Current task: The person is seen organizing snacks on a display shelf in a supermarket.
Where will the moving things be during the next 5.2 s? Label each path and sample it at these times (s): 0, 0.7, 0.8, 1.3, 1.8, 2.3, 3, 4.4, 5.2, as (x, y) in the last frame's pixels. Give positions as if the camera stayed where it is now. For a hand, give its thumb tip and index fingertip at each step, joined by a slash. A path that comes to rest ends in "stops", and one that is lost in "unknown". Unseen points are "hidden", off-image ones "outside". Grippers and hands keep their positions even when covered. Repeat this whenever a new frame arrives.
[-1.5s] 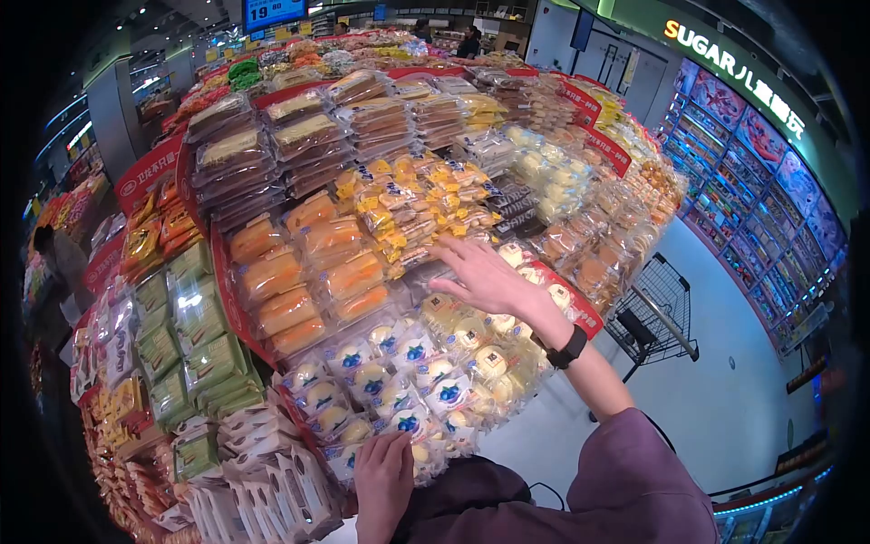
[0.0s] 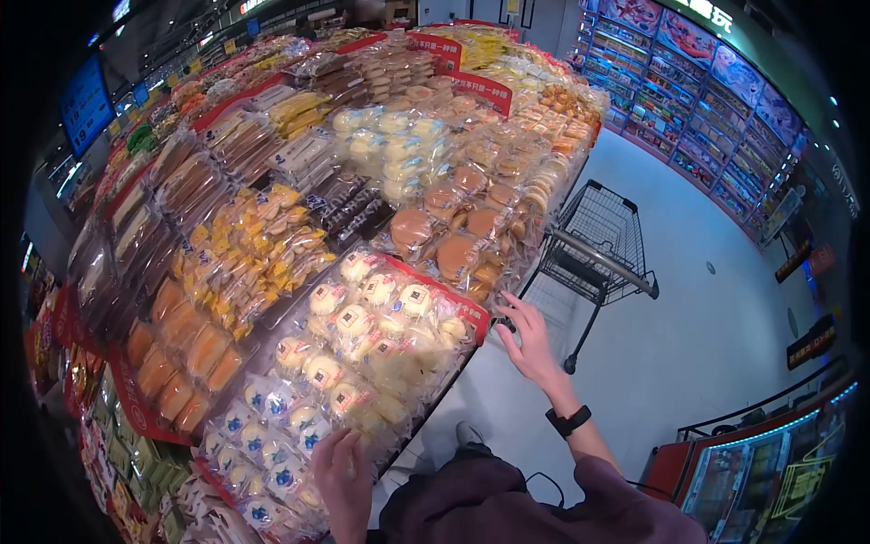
black wire shopping cart: (598, 249) (598, 249) (597, 238) (595, 237) (596, 241) (596, 248) (594, 273) (585, 284) (581, 294)
left hand: (356, 449)/(354, 438) (429, 395)/(423, 386) (430, 393)/(424, 386) (429, 381)/(424, 377) (436, 364)/(430, 359) (427, 359)/(421, 343) (435, 352)/(427, 340) (365, 388)/(354, 377) (329, 434)/(317, 423)
right hand: (499, 329)/(501, 310) (592, 294)/(600, 272) (594, 288)/(594, 272) (590, 282)/(600, 256) (586, 283)/(596, 266) (589, 279)/(595, 279) (587, 305)/(590, 304) (574, 334)/(580, 325) (552, 354)/(562, 333)

